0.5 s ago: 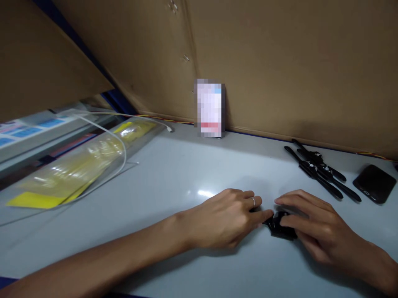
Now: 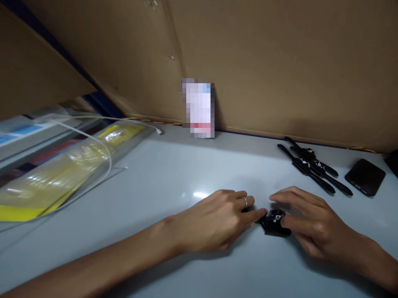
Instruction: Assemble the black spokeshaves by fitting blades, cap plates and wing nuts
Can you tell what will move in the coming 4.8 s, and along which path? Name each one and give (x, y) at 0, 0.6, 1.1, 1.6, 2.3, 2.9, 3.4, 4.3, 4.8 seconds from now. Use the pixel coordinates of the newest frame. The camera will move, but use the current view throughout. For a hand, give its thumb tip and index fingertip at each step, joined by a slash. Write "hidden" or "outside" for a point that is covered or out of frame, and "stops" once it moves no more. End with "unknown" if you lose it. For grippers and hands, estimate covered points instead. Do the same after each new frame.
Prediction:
black spokeshave body: (277, 224) (277, 224) (277, 225) (277, 225) (277, 225) (276, 225) (275, 225) (277, 227) (264, 209)
black cap plate: (276, 221) (277, 221) (276, 221) (276, 222) (275, 222) (273, 221) (271, 220) (281, 187) (281, 187)
silver wing screw: (277, 217) (277, 216) (277, 216) (278, 217) (275, 216) (276, 213) (271, 211) (282, 182) (282, 183)
left hand: (242, 221)/(262, 215) (244, 221)/(263, 214) (243, 221)/(264, 214) (245, 221)/(264, 214) (247, 221)/(264, 214) (241, 221)/(262, 215) (244, 221)/(264, 214) (238, 224)/(262, 219) (230, 204)/(245, 205)
right hand: (292, 216)/(281, 228) (296, 213)/(282, 220) (297, 211)/(284, 222) (295, 215)/(284, 228) (297, 214)/(276, 219) (290, 222)/(280, 229) (278, 218)/(267, 215) (288, 183)/(282, 188) (307, 171)/(299, 173)

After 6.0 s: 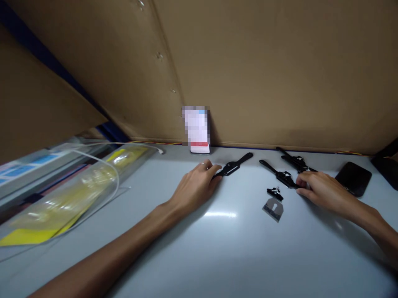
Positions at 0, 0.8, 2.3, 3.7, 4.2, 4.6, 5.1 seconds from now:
black spokeshave body: (285, 179) (262, 210) (256, 210) (256, 207) (257, 205) (261, 205) (261, 206)
black cap plate: (285, 177) (262, 209) (263, 208) (263, 201) (261, 202) (261, 203) (258, 204)
silver wing screw: (286, 174) (262, 205) (261, 202) (263, 198) (262, 198) (262, 199) (257, 200)
left hand: (218, 175)/(221, 171) (244, 213)/(250, 206) (239, 211)/(256, 207) (241, 207)/(254, 199) stops
right hand: (301, 189)/(301, 191) (276, 208)/(272, 212) (272, 202)/(258, 207) (273, 198)/(261, 202) (277, 204)/(259, 207) (278, 204)/(262, 208) (279, 201)/(260, 203)

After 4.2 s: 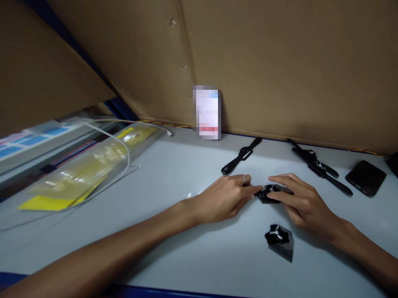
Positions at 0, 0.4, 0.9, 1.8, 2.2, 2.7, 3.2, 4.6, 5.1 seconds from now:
black spokeshave body: (270, 195) (270, 195) (269, 196) (267, 195) (272, 195) (272, 196) (260, 175) (255, 159) (254, 158)
black spokeshave body: (318, 169) (318, 169) (318, 169) (318, 169) (318, 169) (318, 169) (318, 169) (319, 169) (302, 175)
slotted steel blade: hidden hidden hidden hidden (270, 193) (271, 192) (283, 189) (274, 206) (274, 206)
black cap plate: (269, 192) (269, 193) (266, 194) (265, 193) (277, 189) (279, 189) (292, 185) (276, 210) (276, 210)
silver wing screw: (271, 189) (272, 190) (267, 189) (266, 190) (274, 186) (278, 183) (288, 186) (273, 206) (273, 206)
left hand: (249, 194)/(263, 189) (249, 194)/(262, 189) (249, 194)/(262, 190) (249, 192)/(264, 189) (248, 193)/(264, 190) (249, 195)/(264, 190) (242, 181)/(247, 177) (235, 176)/(242, 171) (245, 187)/(248, 187)
right hand: (287, 195)/(269, 197) (289, 195)/(271, 198) (289, 193)/(270, 193) (270, 192)/(265, 193) (276, 185)/(270, 187) (276, 182)/(280, 189) (289, 177)/(293, 187) (335, 181)/(333, 183) unknown

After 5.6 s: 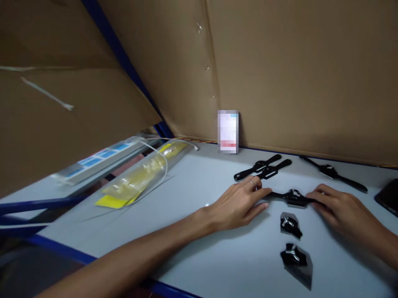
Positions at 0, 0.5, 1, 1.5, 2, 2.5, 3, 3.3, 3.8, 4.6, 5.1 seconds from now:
black spokeshave body: (294, 199) (286, 204) (285, 204) (285, 204) (285, 203) (285, 203) (285, 204) (285, 203) (287, 208) (290, 210) (290, 209)
black cap plate: (294, 257) (294, 257) (294, 257) (294, 257) (294, 257) (294, 257) (291, 243) (304, 225) (295, 226) stops
slotted steel blade: (289, 223) (289, 223) (289, 223) (289, 227) (284, 224) (284, 229) stops
black cap plate: (292, 228) (292, 228) (292, 228) (290, 229) (280, 223) (272, 235) stops
black cap plate: (294, 196) (286, 201) (285, 202) (285, 201) (285, 201) (285, 201) (285, 201) (284, 201) (286, 206) (290, 207) (289, 207)
silver wing screw: (287, 223) (287, 223) (287, 223) (281, 219) (281, 219) (273, 212) stops
silver wing screw: (296, 193) (286, 197) (285, 198) (286, 198) (285, 197) (285, 197) (285, 198) (285, 197) (288, 201) stops
left hand: (266, 203)/(272, 192) (264, 209)/(269, 203) (264, 210)/(268, 204) (264, 208)/(268, 204) (264, 207)/(268, 205) (264, 206)/(268, 204) (263, 207)/(268, 205) (264, 206)/(268, 204) (258, 210)/(278, 206) (256, 210)/(281, 203) (258, 211)/(280, 204)
right hand: (315, 201)/(305, 198) (306, 208)/(293, 200) (304, 218)/(295, 215) (292, 234)/(286, 230) (295, 223)/(284, 221) (297, 223)/(287, 218) (296, 250)/(296, 250) (304, 214)/(306, 224) (294, 204)/(286, 201) (305, 206)/(286, 199) (304, 207)/(290, 210)

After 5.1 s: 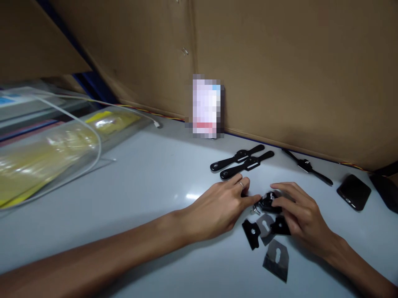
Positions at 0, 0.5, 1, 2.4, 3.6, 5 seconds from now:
silver wing screw: (272, 197) (270, 196) (273, 197) (269, 195) (269, 194) (263, 220)
right hand: (285, 202)/(270, 205) (286, 199)/(270, 199) (290, 201)/(273, 202) (282, 198)/(270, 192) (273, 196)/(269, 200) (274, 198)/(269, 192)

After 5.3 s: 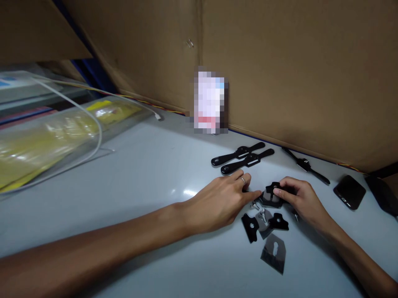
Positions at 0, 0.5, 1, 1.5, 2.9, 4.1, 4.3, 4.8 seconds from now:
black spokeshave body: (271, 199) (267, 193) (267, 188) (268, 189) (250, 159) stops
black spokeshave body: (303, 164) (303, 164) (303, 164) (305, 165) (306, 170) (274, 201) stops
slotted steel blade: (271, 196) (282, 192) (259, 228) stops
black cap plate: (274, 189) (288, 180) (271, 208) (268, 207) (268, 207) hidden hidden hidden
left hand: (237, 200)/(260, 193) (239, 197)/(256, 192) (241, 193)/(254, 189) (247, 193)/(254, 186) (227, 162)/(229, 161) (256, 207)/(261, 203) stops
right hand: (273, 189)/(282, 196) (287, 181)/(293, 194) (272, 201)/(282, 221) (316, 173)/(310, 168) (322, 184)/(313, 179) (270, 191)/(276, 199) (270, 192)/(275, 202) (270, 193)/(266, 197)

